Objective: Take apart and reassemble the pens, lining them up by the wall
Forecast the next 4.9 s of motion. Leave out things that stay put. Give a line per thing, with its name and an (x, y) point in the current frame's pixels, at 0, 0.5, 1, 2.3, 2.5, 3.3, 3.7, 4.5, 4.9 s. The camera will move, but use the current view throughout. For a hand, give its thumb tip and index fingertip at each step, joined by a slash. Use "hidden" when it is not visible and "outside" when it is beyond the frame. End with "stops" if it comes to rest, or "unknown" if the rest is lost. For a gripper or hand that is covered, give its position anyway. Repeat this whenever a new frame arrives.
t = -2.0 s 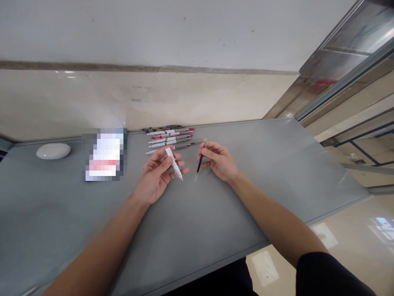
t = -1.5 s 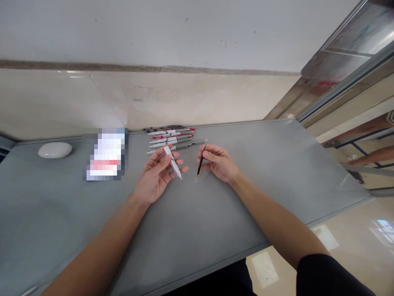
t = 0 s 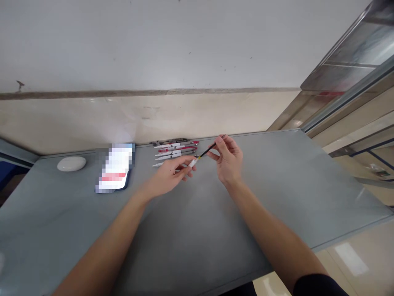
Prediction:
white pen barrel: (190, 166) (189, 168) (189, 172) (181, 171) (181, 171) (180, 180) (182, 176) (188, 168) (188, 169)
black ink refill: (208, 150) (206, 153) (199, 161) (186, 154) (186, 154) (183, 160) (189, 159) (200, 160) (199, 161)
grey pen grip section: hidden hidden hidden hidden (199, 152) (202, 169) (205, 163) (222, 149) (221, 149)
left hand: (194, 168)/(199, 163) (192, 170)/(200, 164) (192, 175)/(200, 172) (184, 165)/(188, 165) (185, 165)/(189, 166) (183, 174)/(187, 172) (187, 173)/(190, 173) (192, 171)/(196, 167) (191, 172)/(195, 168)
right hand: (218, 139)/(218, 140) (215, 143)/(215, 143) (202, 154)/(204, 153) unknown

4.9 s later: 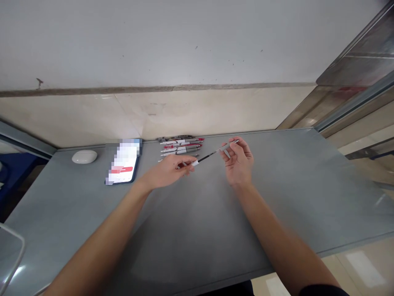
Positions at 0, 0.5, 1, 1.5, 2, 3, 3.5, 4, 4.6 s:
white pen barrel: (192, 165) (193, 166) (191, 173) (191, 179) (192, 177) stops
grey pen grip section: (227, 146) (215, 151) (205, 159) (207, 162) stops
left hand: (195, 168)/(199, 165) (197, 168)/(201, 166) (198, 173)/(201, 178) (197, 174)/(196, 187) (197, 175)/(198, 184) (195, 175)/(198, 184) (197, 177)/(199, 186) (195, 174)/(200, 181) (198, 176)/(199, 176)
right hand: (232, 143)/(234, 142) (219, 148)/(222, 146) (208, 151)/(211, 151) (211, 156)/(212, 154) (208, 156)/(212, 155) (208, 159)/(210, 155) (208, 159)/(212, 157) (209, 158)/(211, 153) (209, 156)/(212, 155)

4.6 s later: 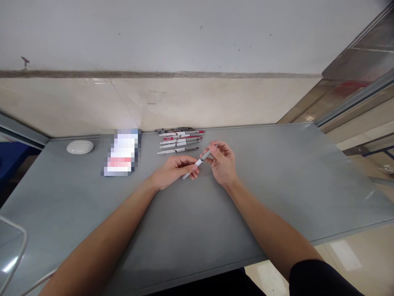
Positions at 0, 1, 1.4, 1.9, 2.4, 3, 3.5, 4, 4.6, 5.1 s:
left hand: (199, 167)/(200, 168) (197, 168)/(201, 175) (198, 167)/(201, 174) (197, 168)/(200, 174) (199, 170)/(201, 170) (198, 168)/(199, 175) stops

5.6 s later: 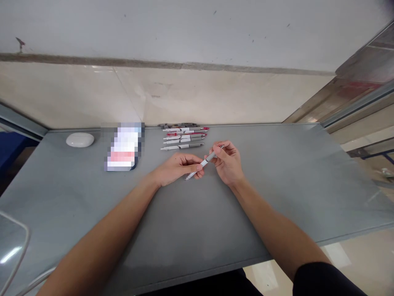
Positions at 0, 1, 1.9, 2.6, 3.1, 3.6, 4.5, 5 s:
white pen barrel: (198, 169) (197, 168) (198, 167) (198, 166) (195, 168) (197, 165) (197, 166) (196, 160)
grey pen grip section: (211, 156) (211, 155) (211, 154) (211, 155) (210, 157) (210, 155) (211, 156) (211, 146)
left hand: (204, 167)/(204, 171) (204, 166)/(202, 172) (203, 166)/(204, 168) (203, 166)/(204, 170) (200, 163)/(199, 176) (202, 164)/(201, 172) (202, 165)/(199, 173) (202, 157)/(204, 163)
right hand: (215, 148)/(220, 149) (216, 148)/(220, 149) (214, 146)/(218, 147) (214, 147)/(221, 151) (213, 152)/(218, 151) (214, 148)/(220, 150) (214, 150)/(220, 152) (218, 146)/(219, 141)

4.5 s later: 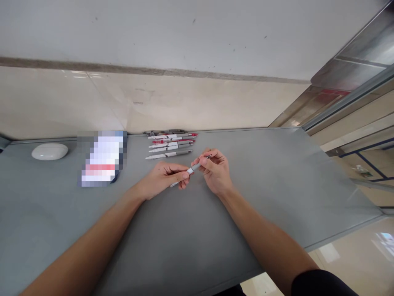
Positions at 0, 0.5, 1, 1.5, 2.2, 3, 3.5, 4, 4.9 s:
white pen barrel: (184, 176) (182, 170) (183, 153) (185, 156) (208, 145) (221, 158) (222, 158) stops
grey pen grip section: (198, 165) (198, 154) (162, 141) (163, 151) (190, 149) (204, 163) stops
left hand: (189, 175)/(187, 184) (189, 167)/(191, 173) (183, 150)/(179, 154) (184, 154)/(180, 159) (183, 179)/(185, 169) (183, 179)/(182, 163) stops
right hand: (200, 159)/(208, 161) (205, 154)/(205, 149) (201, 154)/(199, 151) (195, 161)/(195, 155) (220, 142)/(217, 142) (238, 148)/(235, 152) (240, 151)/(236, 158) (240, 149)/(237, 157) (244, 148)/(238, 157)

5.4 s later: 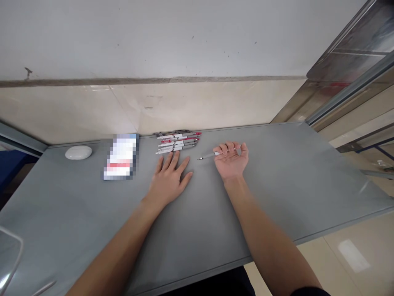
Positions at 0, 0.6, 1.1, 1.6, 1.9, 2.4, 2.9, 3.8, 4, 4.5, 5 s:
white pen barrel: (225, 151) (225, 151) (225, 152) (226, 151) (225, 151) (225, 151) (227, 152) (217, 150) (207, 152) hidden hidden
grey pen grip section: (207, 156) (208, 155) (208, 156) (208, 156) (208, 156) (208, 156) (208, 155) (200, 159) (194, 159) (197, 164) (210, 138)
right hand: (241, 142)/(238, 150) (241, 142)/(238, 149) (240, 143)/(239, 150) (244, 141)/(239, 150) (244, 142)/(239, 150) (244, 142)/(238, 151) (244, 142)/(238, 151) (244, 129)/(231, 139) (216, 152)/(212, 147) (209, 162)/(200, 165) (220, 135)/(216, 138)

